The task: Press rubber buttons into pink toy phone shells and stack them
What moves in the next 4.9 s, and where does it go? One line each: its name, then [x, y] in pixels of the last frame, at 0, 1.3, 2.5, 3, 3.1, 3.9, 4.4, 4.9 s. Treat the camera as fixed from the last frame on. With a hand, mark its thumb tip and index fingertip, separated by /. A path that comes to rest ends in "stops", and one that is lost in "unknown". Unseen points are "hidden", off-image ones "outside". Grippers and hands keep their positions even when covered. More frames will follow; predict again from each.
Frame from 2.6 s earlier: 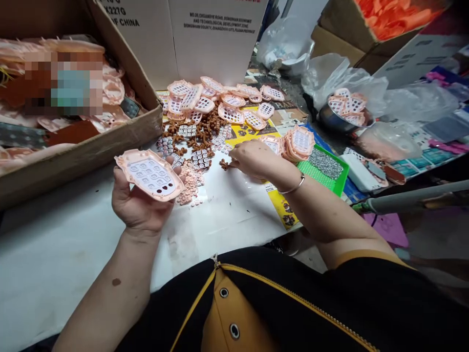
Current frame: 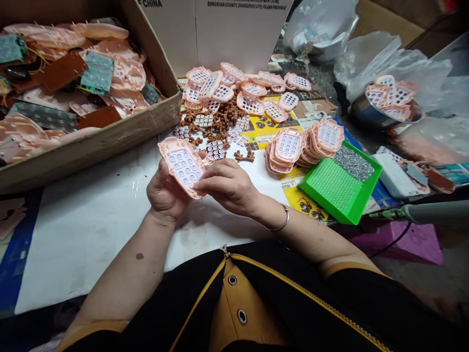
pink toy phone shell: [184, 167] [289, 138] [292, 128] [297, 125] [296, 126] [295, 130] stops
stack of pink phone shells: [284, 154] [284, 154] [305, 135] [312, 132] [311, 133] [272, 135] stops
pink toy phone shell: [210, 85] [210, 85] [210, 85] [210, 85] [210, 85] [210, 85] [220, 81] [239, 63]
left hand: [160, 158]/[177, 145] [176, 158]/[198, 148] [295, 122]/[291, 122] [313, 121]/[293, 116] unknown
right hand: [199, 191]/[193, 189] [291, 154]/[282, 152] [295, 149]/[291, 138] [278, 163]/[285, 147] [277, 163]/[284, 147] [262, 169]/[255, 158] [209, 98]/[203, 89] [251, 45]/[247, 61]

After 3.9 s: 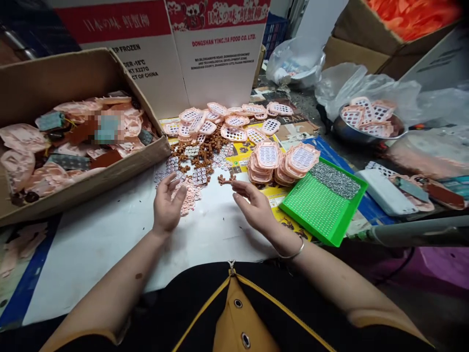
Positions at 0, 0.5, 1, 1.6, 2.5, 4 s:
pink toy phone shell: [197, 122] [206, 119] [215, 109] [170, 199] [154, 191] [154, 194]
left hand: [186, 185]/[177, 174] [169, 197]/[164, 185] [172, 199]/[166, 186] [145, 193]/[178, 192] [137, 190]/[153, 178] [132, 194]/[153, 179]
right hand: [234, 194]/[230, 184] [197, 133]/[193, 126] [217, 99]/[219, 108] [179, 181]/[178, 177] [192, 176]/[197, 177] [204, 174]/[201, 174]

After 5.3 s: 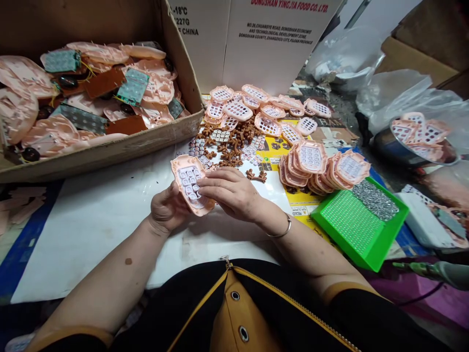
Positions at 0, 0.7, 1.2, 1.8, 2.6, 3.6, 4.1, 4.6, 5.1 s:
pink toy phone shell: [192, 184] [194, 185] [193, 185] [187, 181] [209, 162] hidden hidden [305, 154] [305, 154]
pink toy phone shell: [267, 125] [267, 125] [267, 125] [267, 125] [267, 125] [264, 116] [243, 115] [221, 156] [193, 175]
white rubber keypad: [191, 182] [193, 185] [192, 185] [187, 180] [210, 161] hidden hidden [305, 154] [305, 154]
left hand: [179, 181]/[193, 167] [182, 185]/[196, 169] [180, 184]/[195, 167] [169, 176]/[188, 157] [162, 175]/[199, 159] [172, 173]/[197, 163] [179, 177]/[198, 166] [185, 177]/[197, 167] [196, 194]/[196, 158]
right hand: [212, 195]/[197, 192] [200, 220]/[187, 185] [202, 221]/[189, 183] [202, 220]/[188, 188] [230, 193]/[217, 182] [261, 125]/[258, 123] [250, 111]/[254, 118] [237, 154]/[238, 158] [201, 191]/[199, 191]

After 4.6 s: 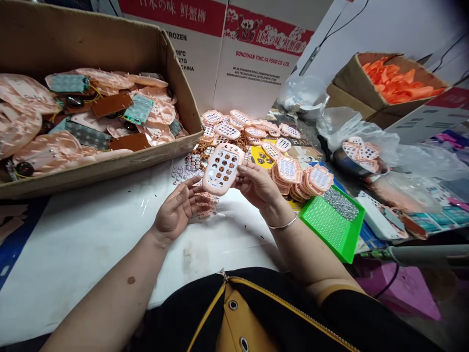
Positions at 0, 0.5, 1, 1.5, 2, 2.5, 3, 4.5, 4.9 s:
pink toy phone shell: [222, 169] [199, 186] [183, 188] [184, 187] [181, 190] [186, 195] [185, 193] [184, 189] [177, 185]
white rubber keypad: hidden hidden hidden [247, 177] [232, 169] [216, 187] [211, 182] [185, 189] [178, 185]
left hand: [192, 188]/[199, 180] [204, 202]/[198, 171] [191, 186]/[198, 185] [170, 184]/[195, 174] [169, 178]/[192, 176] [164, 184]/[199, 180] [162, 185]/[194, 173] [173, 186]/[185, 168] [164, 177]/[176, 167]
right hand: [237, 167]/[235, 171] [208, 199]/[205, 200] [249, 163]/[247, 162] [249, 163]/[249, 167] [238, 171]/[241, 178] [231, 190]/[219, 188] [220, 189]/[214, 176] [210, 214]/[201, 198] [208, 209]/[205, 207]

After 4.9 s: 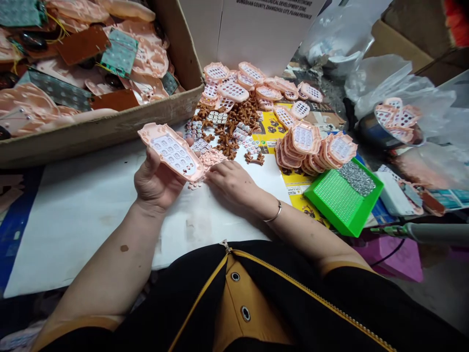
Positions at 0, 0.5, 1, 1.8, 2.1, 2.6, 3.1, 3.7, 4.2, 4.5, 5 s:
pink toy phone shell: [171, 153] [181, 154] [205, 168] [201, 166] [203, 167] [202, 166] [205, 169] [197, 164] [197, 165] [199, 165] [195, 163]
white rubber keypad: [172, 152] [181, 154] [204, 166] [202, 165] [203, 167] [202, 165] [204, 168] [198, 163] [197, 163] [200, 164] [197, 162]
left hand: [153, 141]/[169, 130] [166, 151]/[176, 132] [194, 167]/[210, 151] [186, 159]/[207, 153] [187, 162]/[205, 150] [186, 161]/[207, 152] [189, 163]/[210, 150] [176, 156]/[195, 136] [173, 158]/[195, 136] [183, 161]/[198, 137] [181, 162]/[192, 136]
right hand: [210, 181]/[207, 179] [231, 157]/[231, 157] [231, 160]/[230, 158] [219, 184]/[212, 183] [218, 194]/[208, 185] [220, 194]/[214, 188] [217, 201]/[211, 189] [210, 206]/[209, 182] [213, 201]/[212, 178] [209, 205]/[206, 186] [208, 209]/[206, 186]

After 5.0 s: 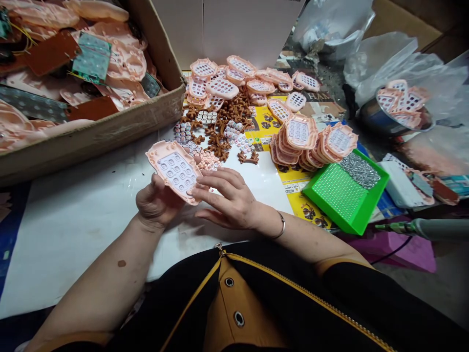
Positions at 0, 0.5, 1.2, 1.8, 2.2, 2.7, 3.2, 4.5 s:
pink toy phone shell: [175, 172] [180, 175] [180, 174] [305, 127] [301, 128] stops
pink toy phone shell: [222, 88] [222, 88] [222, 88] [222, 88] [222, 88] [218, 86] [219, 64] [162, 171]
white rubber keypad: [177, 171] [181, 174] [181, 173] [305, 124] [302, 124] stops
left hand: [157, 173]/[175, 141] [169, 179]/[189, 148] [154, 169]/[181, 144] [191, 180]/[202, 162] [187, 178]/[198, 161] [183, 170]/[195, 159] [180, 170]/[193, 160] [106, 139]/[164, 147]
right hand: [197, 217]/[192, 194] [196, 218]/[192, 196] [200, 206]/[192, 201] [309, 138]/[299, 141] [291, 136]/[286, 133] [224, 98]/[230, 87] [222, 76]/[224, 74] [253, 158]/[248, 161]

